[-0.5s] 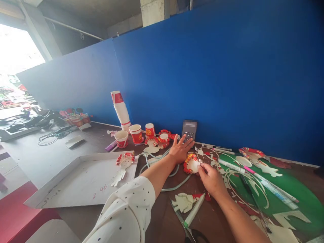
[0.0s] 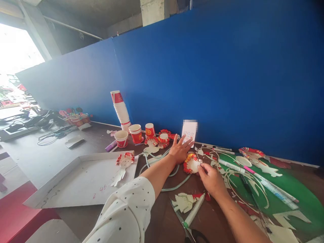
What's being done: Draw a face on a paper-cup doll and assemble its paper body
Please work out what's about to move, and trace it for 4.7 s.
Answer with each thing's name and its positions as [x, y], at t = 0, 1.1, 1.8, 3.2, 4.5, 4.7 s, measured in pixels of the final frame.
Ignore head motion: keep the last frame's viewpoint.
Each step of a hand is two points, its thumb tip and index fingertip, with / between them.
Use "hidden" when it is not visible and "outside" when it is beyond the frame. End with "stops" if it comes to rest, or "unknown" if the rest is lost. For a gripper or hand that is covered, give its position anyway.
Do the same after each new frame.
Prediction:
paper-cup doll head with red and yellow fringe: [192, 164] [193, 165] [202, 156] [198, 158] [184, 152] [186, 153]
left hand: [188, 151]/[194, 142] [182, 151]/[182, 142] [198, 160]/[188, 147] [198, 161]/[194, 153] [180, 152]/[179, 149] [181, 152]/[180, 149]
right hand: [199, 166]/[196, 166] [198, 166]/[196, 169] [207, 161]/[204, 159] [199, 162]/[202, 161] [206, 170]/[204, 167] [197, 168]/[192, 162]

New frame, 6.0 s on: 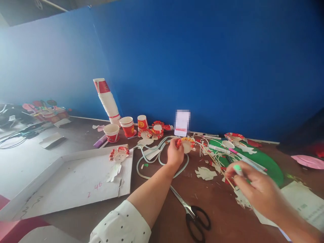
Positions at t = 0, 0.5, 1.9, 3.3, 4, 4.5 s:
paper-cup doll head with red and yellow fringe: [186, 145] [186, 145] [197, 170] [198, 173] [198, 172] [199, 171]
white marker with green end: [240, 173] [211, 171] hidden [210, 173] stops
white paper doll body cutout: [206, 173] [202, 163] [203, 158] stops
slim black-ink pen: hidden hidden hidden hidden [244, 169] [226, 180]
black pen cap: hidden hidden hidden hidden [236, 157] [218, 163]
left hand: [182, 145]/[180, 140] [181, 145]/[180, 140] [189, 154]/[183, 153] [198, 190]/[199, 181] [202, 191]/[202, 188] [207, 177]/[212, 182]
right hand: [232, 174]/[227, 174] [219, 173]/[213, 175] unknown

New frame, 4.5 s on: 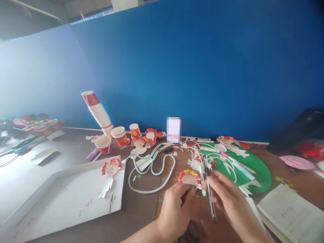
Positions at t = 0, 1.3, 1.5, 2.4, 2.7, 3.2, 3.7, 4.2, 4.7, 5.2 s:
slim black-ink pen: [210, 192] [224, 202] [226, 198] [222, 191] [212, 194] [207, 202] [202, 201] stops
black pen cap: [207, 171] [157, 175] [159, 174] [166, 176] stops
left hand: [193, 189]/[198, 194] [160, 174]/[160, 173] [161, 174]/[155, 164] [186, 209]/[189, 193] [188, 209]/[191, 198] [190, 211]/[192, 203] stops
right hand: [207, 177]/[202, 173] [212, 185]/[203, 182] [217, 183]/[209, 181] [203, 187]/[200, 179] [197, 187]/[195, 182] [194, 193]/[192, 189] [193, 192]/[190, 185] [193, 193]/[190, 185] [193, 192]/[190, 185] [194, 195]/[190, 187]

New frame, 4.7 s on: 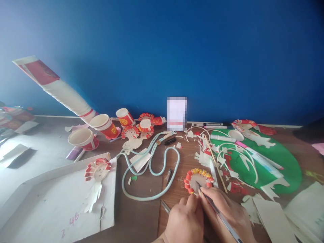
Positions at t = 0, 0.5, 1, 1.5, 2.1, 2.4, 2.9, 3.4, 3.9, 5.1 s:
slim black-ink pen: [219, 213] [220, 213] [220, 213] [219, 214] [219, 214] [220, 214] [220, 214] [220, 214] [219, 214] [227, 214]
left hand: [200, 216]/[199, 205] [200, 215]/[200, 206] [200, 217]/[200, 207] [200, 216]/[200, 206] [200, 219]/[201, 208] [201, 220]/[201, 207] stops
right hand: [206, 200]/[202, 191] [205, 201]/[201, 191] [206, 203]/[202, 191] [206, 200]/[201, 191] [206, 200]/[202, 191] [206, 199]/[202, 191] [205, 199]/[202, 191] [205, 200]/[201, 192] [204, 201]/[201, 192] [209, 196]/[209, 192]

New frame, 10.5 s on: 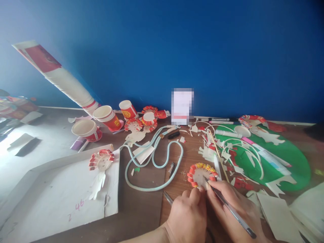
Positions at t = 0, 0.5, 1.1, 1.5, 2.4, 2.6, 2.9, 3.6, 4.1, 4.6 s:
slim black-ink pen: [229, 207] [235, 215] [239, 217] [240, 216] [240, 216] [239, 217] [237, 216] [235, 214] [234, 213] [232, 212]
left hand: [203, 213]/[204, 196] [206, 215]/[204, 197] [203, 209]/[205, 190] [203, 208]/[204, 198] [202, 204]/[204, 187] [202, 205]/[204, 192] [204, 208]/[205, 196] [203, 207]/[204, 196] [201, 208]/[204, 197] [203, 212]/[203, 196]
right hand: [210, 189]/[210, 186] [213, 194]/[213, 194] [216, 195]/[216, 194] [218, 195]/[218, 195] [214, 193]/[215, 192] [214, 193]/[214, 192] [213, 194]/[212, 191] [213, 193]/[213, 191] [212, 192]/[212, 189] [212, 192]/[211, 189]

